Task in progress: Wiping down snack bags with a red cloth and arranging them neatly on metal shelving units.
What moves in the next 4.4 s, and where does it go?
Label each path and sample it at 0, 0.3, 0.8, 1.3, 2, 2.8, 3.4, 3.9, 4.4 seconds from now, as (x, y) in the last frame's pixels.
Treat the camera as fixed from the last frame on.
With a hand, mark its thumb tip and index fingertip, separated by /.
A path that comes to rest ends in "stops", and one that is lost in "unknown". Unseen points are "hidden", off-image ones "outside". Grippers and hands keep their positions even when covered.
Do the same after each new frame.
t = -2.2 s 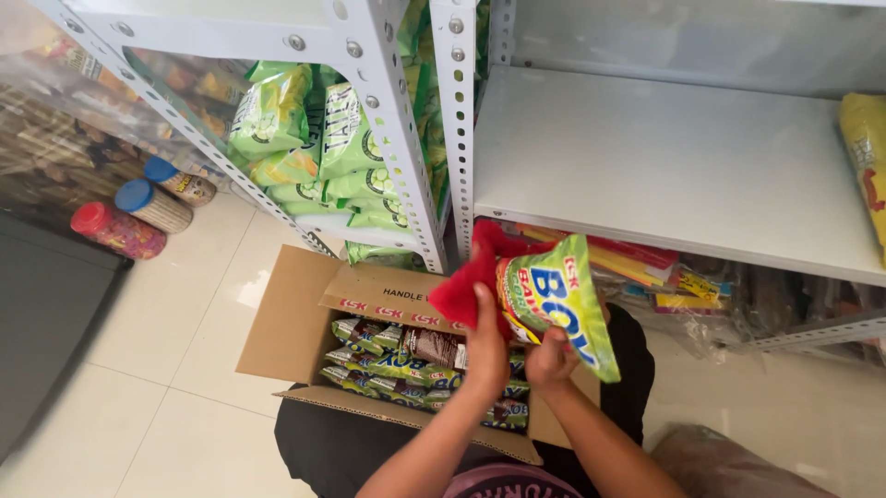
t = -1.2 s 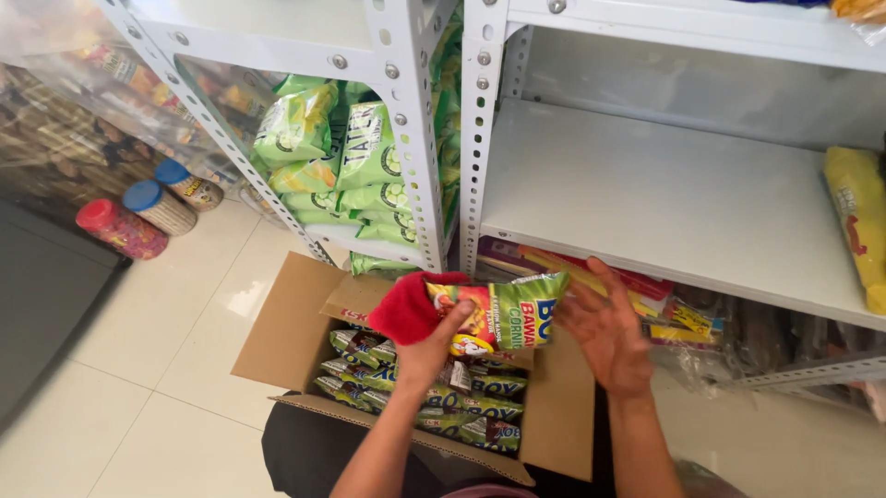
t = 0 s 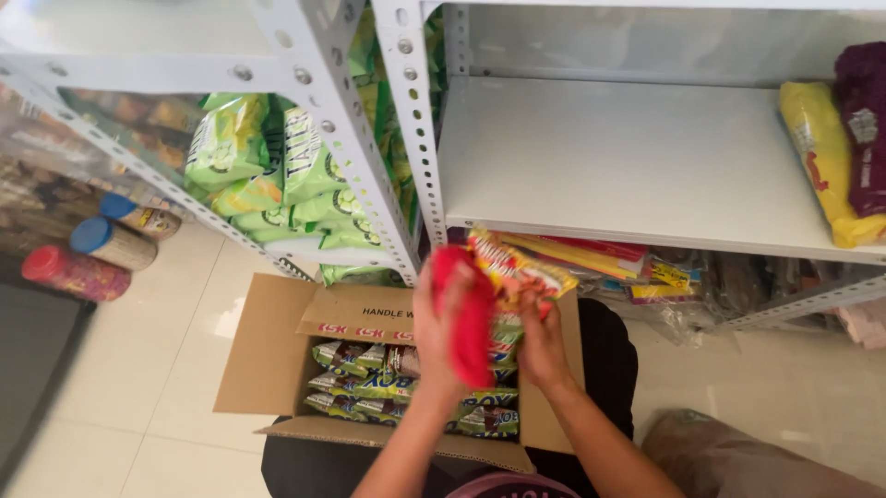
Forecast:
red cloth: (467, 315) (488, 338) (468, 324) (397, 294) (441, 278) (449, 349) (400, 365) stops
green Boy Bawang snack bag: (518, 284) (517, 275) (521, 334) (511, 335) (505, 317) (485, 359) (548, 118) (479, 70) (491, 84)
left hand: (482, 310)/(470, 275) (515, 347)/(514, 315) (469, 327)/(473, 282) (422, 294)/(403, 272) (455, 304)/(447, 275) (474, 358)/(458, 325) (423, 374)/(371, 340) (428, 387)/(382, 350) (425, 389)/(383, 353)
right hand: (530, 291)/(506, 285) (529, 295)/(513, 286) (497, 354)/(489, 316) (513, 314)/(510, 305) (532, 291)/(515, 289) (486, 393)/(481, 328) (542, 112)/(546, 102) (466, 98)/(489, 62) (485, 102)/(496, 65)

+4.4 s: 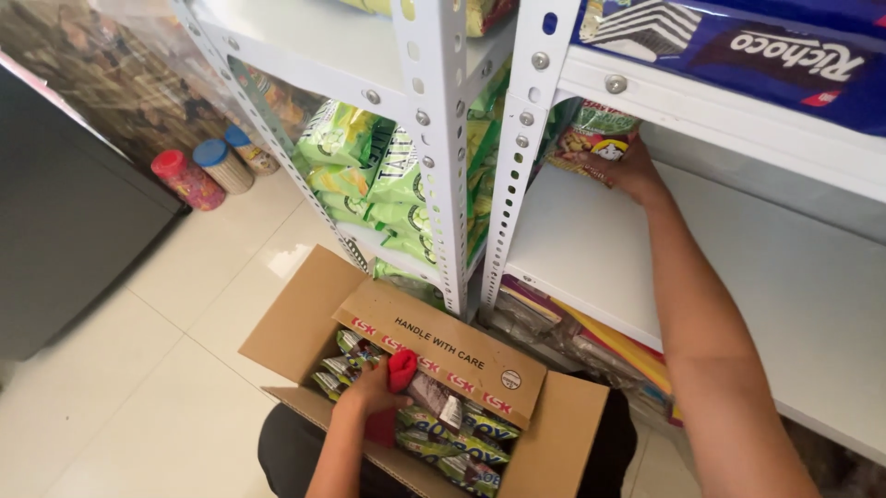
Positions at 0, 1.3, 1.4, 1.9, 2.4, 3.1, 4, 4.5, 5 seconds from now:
green Boy Bawang snack bag: (595, 137) (593, 135) (577, 130) (581, 121) (587, 108) (564, 136) (565, 135) (605, 103) (588, 100)
left hand: (407, 408)/(384, 353) (402, 404)/(378, 366) (401, 405)/(377, 367) (394, 403)/(376, 362) stops
right hand: (581, 153)/(609, 119) (597, 151)/(623, 122) (591, 136)/(617, 109) (581, 136)/(608, 108) (602, 122)/(621, 103) (568, 141)/(583, 119) (569, 131)/(611, 150) (599, 124)/(639, 90) (596, 109)/(616, 85)

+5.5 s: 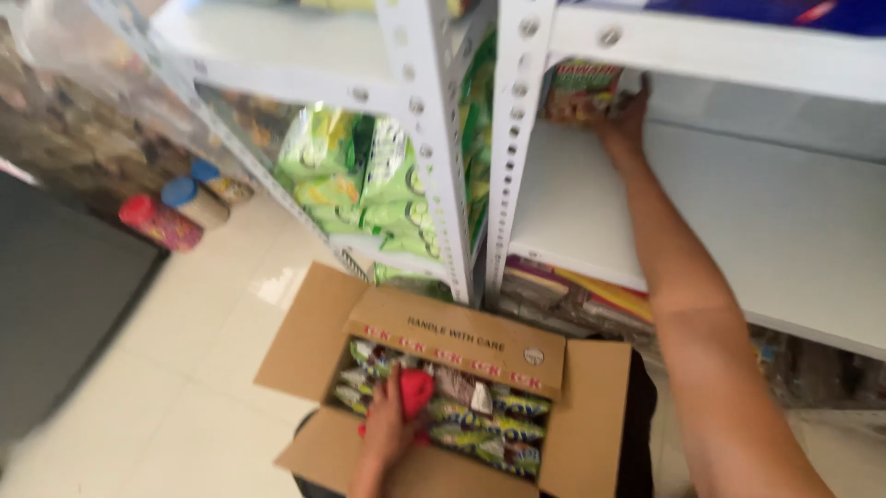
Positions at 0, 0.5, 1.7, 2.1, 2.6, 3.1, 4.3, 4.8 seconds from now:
red cloth: (414, 394) (424, 411) (452, 368) (410, 344) (462, 344) (513, 350) (440, 319) (528, 387)
green Boy Bawang snack bag: (581, 91) hidden (575, 124) stops
green Boy Bawang snack bag: (462, 389) (462, 389) (459, 306) (482, 366) (501, 398) (513, 415) (499, 379) (566, 288)
left hand: (422, 418)/(397, 367) (428, 425)/(403, 382) (471, 417)/(452, 351) (425, 355)/(415, 311) (452, 371)/(458, 321) (500, 370)/(502, 323) (440, 320)/(428, 287) (536, 449)/(535, 408)
right hand: (589, 106)/(644, 75) (530, 429)/(530, 420) (503, 338)/(493, 330) (537, 364)/(522, 357) (503, 410)/(492, 373) (497, 395)/(500, 354) (487, 383)/(488, 351) (588, 290)/(558, 281)

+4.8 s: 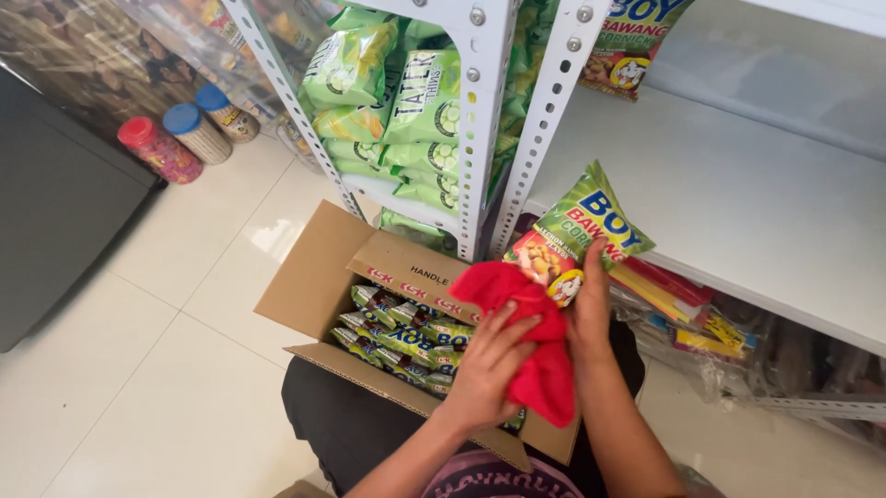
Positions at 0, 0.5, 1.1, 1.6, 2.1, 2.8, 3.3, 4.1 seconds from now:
red cloth: (526, 325) (474, 304) (464, 297) (436, 278) (431, 279) (510, 316) (538, 335) (418, 263)
green Boy Bawang snack bag: (577, 235) (562, 271) (552, 273) (537, 301) (519, 289) (559, 312) (542, 301) (514, 284)
left hand: (525, 381)/(531, 343) (512, 302)/(471, 258) (474, 280)/(469, 256) (437, 258)/(442, 252) (455, 277)/(438, 238) (508, 335)/(503, 287) (513, 322)/(518, 299) (420, 267)/(408, 258)
right hand: (595, 243)/(566, 235) (554, 281)/(546, 264) (540, 292)/(536, 269) (514, 320)/(521, 299) (549, 331)/(550, 267) (529, 330)/(529, 290) (538, 343)/(539, 316) (515, 337)/(520, 291)

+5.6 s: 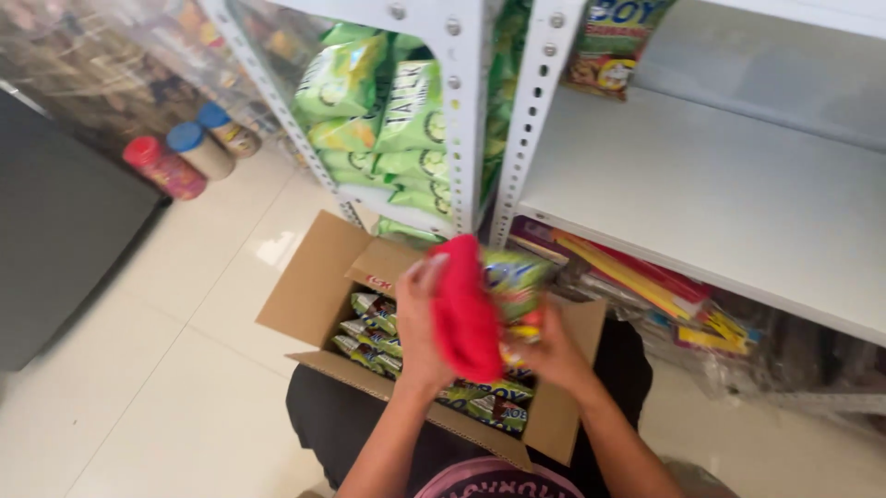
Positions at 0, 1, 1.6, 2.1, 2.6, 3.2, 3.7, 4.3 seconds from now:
red cloth: (465, 310) (395, 323) (396, 337) (408, 343) (428, 364) (420, 358) (388, 324) (428, 298)
green Boy Bawang snack bag: (514, 297) (646, 145) (619, 54) (615, 54) (577, 93) stops
green Boy Bawang snack bag: hidden hidden hidden hidden hidden (512, 334) (520, 314) (539, 312)
left hand: (475, 308)/(439, 260) (403, 325)/(394, 314) (416, 348)/(400, 328) (415, 353)/(394, 340) (416, 379)/(407, 350) (415, 374)/(405, 345) (402, 335)/(396, 319) (438, 306)/(442, 290)
right hand: (502, 333)/(509, 300) (630, 175)/(653, 142) (591, 103)/(628, 67) (592, 109)/(632, 82) (471, 326)/(469, 317) (526, 327)/(518, 303) (546, 330)/(548, 323) (529, 318)/(531, 298)

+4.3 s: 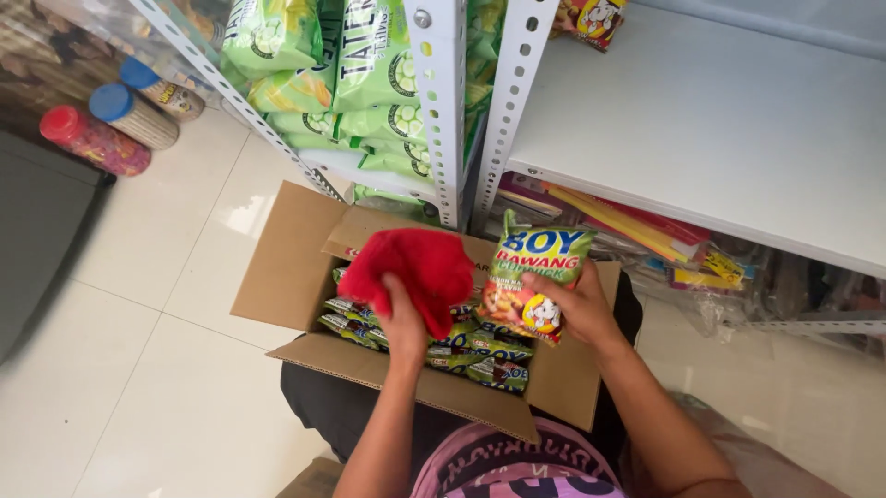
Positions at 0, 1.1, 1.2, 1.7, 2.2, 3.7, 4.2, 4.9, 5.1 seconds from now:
red cloth: (411, 273) (501, 273) (507, 305) (489, 253) (520, 299) (480, 319) (492, 304) (445, 300) (446, 321)
green Boy Bawang snack bag: (534, 277) (539, 240) (540, 245) (546, 264) (540, 238) (428, 273) (509, 236) (534, 243) (498, 248)
left hand: (424, 282)/(426, 261) (505, 325)/(520, 256) (500, 334)/(523, 280) (493, 280)/(492, 224) (526, 301)/(510, 246) (494, 304)/(483, 278) (472, 280)/(476, 259) (452, 318)/(446, 303) (477, 320)/(465, 292)
right hand: (524, 283)/(524, 260) (547, 262)/(536, 233) (558, 244)/(543, 229) (545, 257)/(540, 244) (549, 265)/(547, 241) (487, 342)/(484, 306) (519, 283)/(528, 266) (538, 280)/(518, 276) (533, 296)/(501, 283)

